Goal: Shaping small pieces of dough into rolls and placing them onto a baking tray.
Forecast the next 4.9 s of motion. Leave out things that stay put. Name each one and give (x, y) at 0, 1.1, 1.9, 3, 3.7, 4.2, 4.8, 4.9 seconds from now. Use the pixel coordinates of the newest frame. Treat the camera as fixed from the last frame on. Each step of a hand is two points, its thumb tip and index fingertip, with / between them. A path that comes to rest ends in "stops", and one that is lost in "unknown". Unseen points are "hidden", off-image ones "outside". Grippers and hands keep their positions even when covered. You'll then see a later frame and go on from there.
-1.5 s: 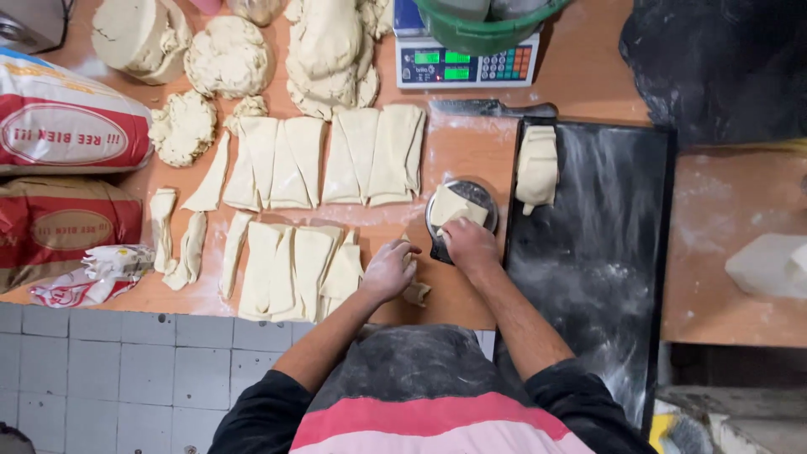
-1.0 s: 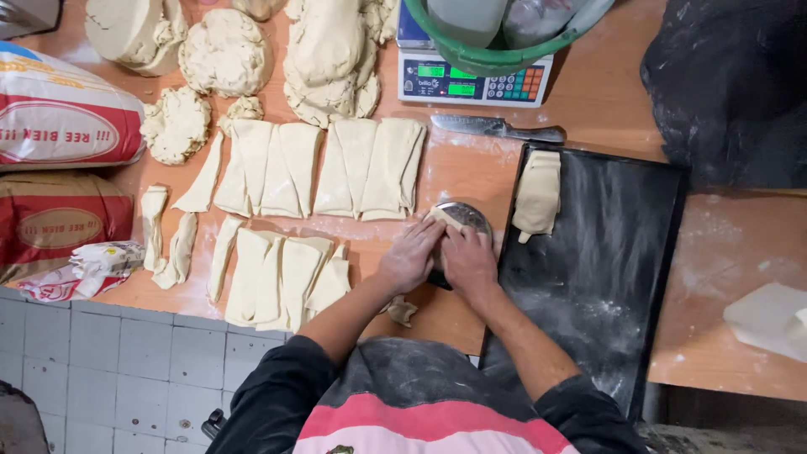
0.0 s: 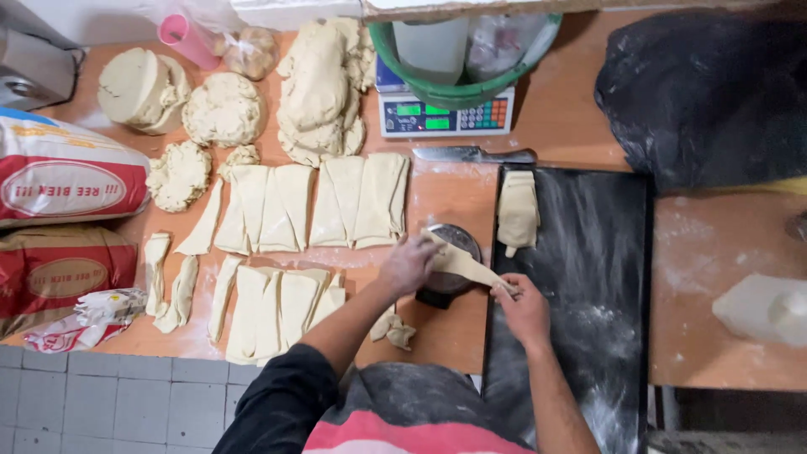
triangular dough piece: (464, 264) (532, 264) (527, 227) (517, 232) stops
triangular dough piece: (328, 304) (328, 304) (328, 304) (345, 325) (409, 322) (466, 266) (442, 242) (442, 242)
left hand: (430, 263)/(442, 242) (519, 244)/(523, 236) (439, 253)/(439, 234) (318, 341)/(319, 321) (401, 287)/(402, 304) (433, 234)/(425, 226) (378, 290)/(373, 281) (369, 296)/(363, 285)
right hand: (495, 285)/(500, 280) (546, 267)/(549, 256) (521, 240)/(530, 215) (348, 331)/(350, 319) (400, 328)/(403, 332) (504, 283)/(507, 294) (434, 309)/(444, 298) (410, 322)/(420, 301)

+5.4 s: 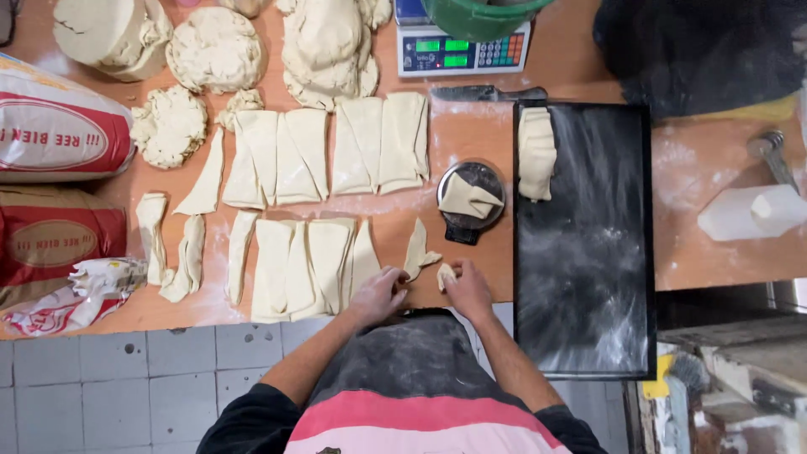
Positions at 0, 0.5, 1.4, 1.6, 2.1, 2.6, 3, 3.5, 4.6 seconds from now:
triangular dough piece: (468, 198) (468, 198) (468, 198) (468, 198) (468, 198) (468, 198) (468, 198) (479, 211) (522, 228)
small dough scrap: (445, 275) (409, 289) (405, 302) (419, 303) (442, 302) (440, 297) (428, 284) stops
left hand: (405, 295)/(404, 283) (406, 287)/(411, 284) (413, 307)/(409, 298) (425, 308)/(421, 299) (446, 305)/(440, 300) (446, 302)/(438, 293) (439, 246)/(440, 237) (458, 244)/(467, 205) (528, 209)/(519, 217)
right hand: (445, 277)/(452, 270) (414, 292)/(416, 282) (486, 217)/(485, 206) (465, 289)/(461, 281) (458, 309)/(459, 301) (454, 303)/(456, 298) (476, 263)/(483, 250) (508, 224)/(515, 217) (519, 229)/(527, 219)

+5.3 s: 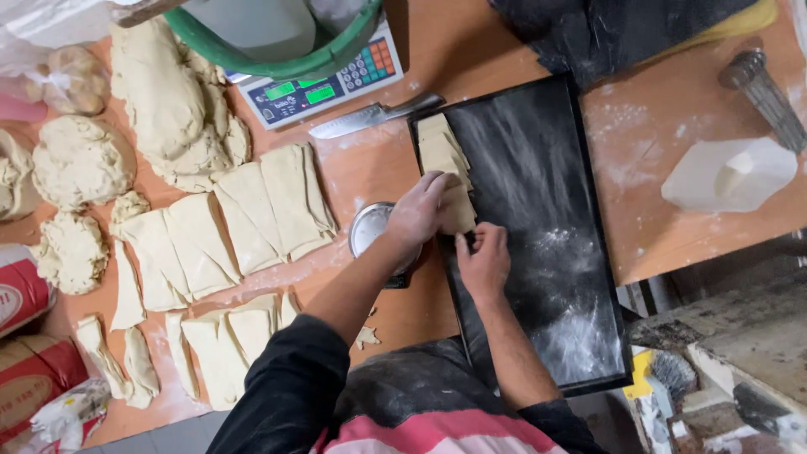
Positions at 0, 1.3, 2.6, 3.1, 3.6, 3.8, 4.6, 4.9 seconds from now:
triangular dough piece: (455, 212) (430, 217) stops
triangular dough piece: (289, 306) (292, 332) (353, 245) stops
small dough scrap: (367, 337) (367, 337) (367, 337) (367, 337) (343, 335) (308, 361) (323, 351) (358, 333)
left hand: (444, 205)/(448, 178) (263, 380)/(269, 367) (315, 261)/(306, 249) (308, 340)/(303, 331) (301, 377)/(300, 365) (300, 371)/(306, 353) (317, 357)/(320, 346) (350, 340)/(352, 333)
right hand: (459, 234)/(480, 227) (278, 352)/(284, 343) (371, 264)/(374, 258) (328, 336)/(329, 305) (340, 341)/(353, 334) (308, 366)/(319, 358) (329, 349)/(327, 336) (355, 350)/(358, 332)

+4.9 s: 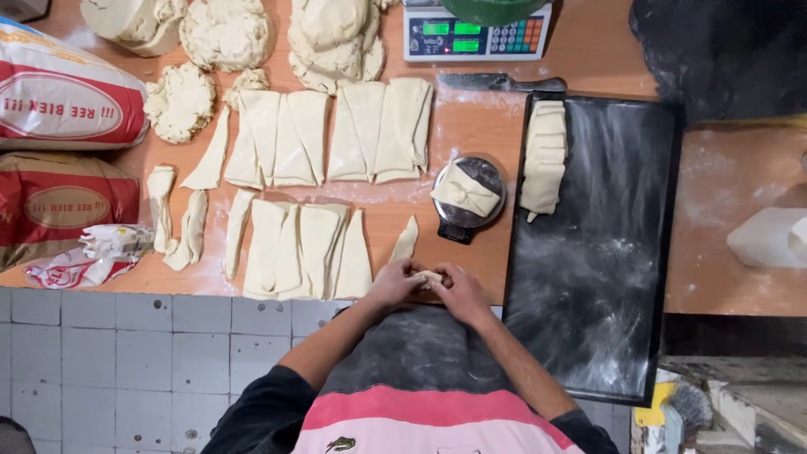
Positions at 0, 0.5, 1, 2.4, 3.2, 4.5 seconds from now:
triangular dough piece: (464, 192) (464, 192) (464, 192) (483, 205) (516, 226) (535, 206)
left hand: (422, 278)/(422, 275) (443, 278)/(443, 276) (433, 285)/(432, 280) (461, 179)/(470, 154) (513, 196)/(514, 209) (363, 267)/(359, 252)
right hand: (432, 286)/(435, 273) (450, 285)/(455, 278) (441, 285)/(442, 279) (524, 246)/(527, 240) (514, 228)/(522, 216) (540, 204)/(553, 188)

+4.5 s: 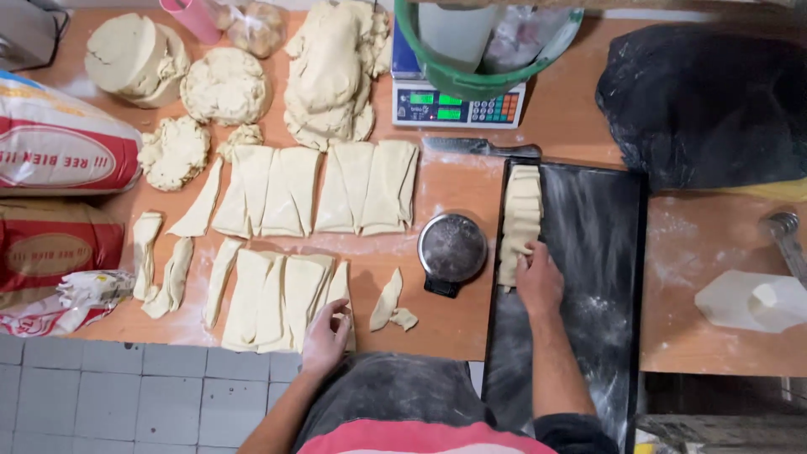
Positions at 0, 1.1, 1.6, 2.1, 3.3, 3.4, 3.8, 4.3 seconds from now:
triangular dough piece: (516, 261) (509, 276) stops
triangular dough piece: (339, 296) (339, 296) (334, 322) (389, 327) (441, 252) stops
small dough scrap: (403, 318) (403, 318) (403, 318) (403, 318) (403, 318) (403, 318) (391, 333) (350, 361)
left hand: (349, 319)/(346, 303) (286, 352)/(281, 331) (320, 332)/(329, 323) (383, 307)/(367, 307) (364, 284)/(356, 275) (352, 302)/(347, 293) (341, 341)/(340, 325) (335, 361)/(344, 353)
right hand: (520, 260)/(531, 245) (336, 363)/(340, 349) (314, 359)/(319, 345) (380, 346)/(382, 338) (440, 285)/(446, 278) (411, 319)/(417, 308) (382, 350)/(396, 343) (334, 373)/(339, 359)

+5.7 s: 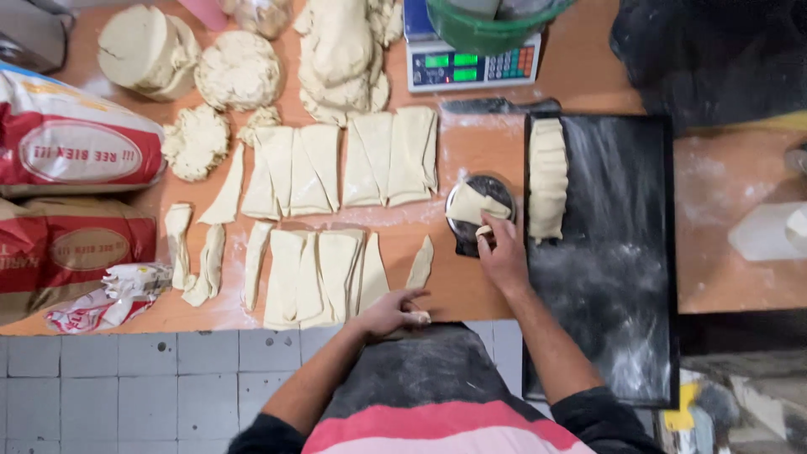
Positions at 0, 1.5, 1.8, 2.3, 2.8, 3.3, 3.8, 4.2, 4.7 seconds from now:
triangular dough piece: (475, 206) (475, 206) (475, 206) (475, 206) (460, 196) (477, 228) (495, 244) (538, 264) (552, 240)
small dough scrap: (417, 317) (396, 304) (399, 322) (428, 293) (440, 280) (440, 280) (440, 280) hidden hidden
left hand: (422, 317)/(429, 298) (395, 300)/(399, 294) (395, 310)/(400, 314) (419, 287)/(420, 279) (454, 230)/(457, 209) (462, 227)/(467, 211) (491, 232)/(478, 221) (540, 228)/(541, 232) (568, 229)/(579, 208)
right hand: (479, 234)/(483, 218) (399, 314)/(398, 297) (397, 323)/(399, 314) (439, 298)/(439, 287) (463, 234)/(468, 199) (507, 224)/(514, 214) (543, 260)/(543, 252) (562, 259)/(563, 249) (569, 255)/(592, 242)

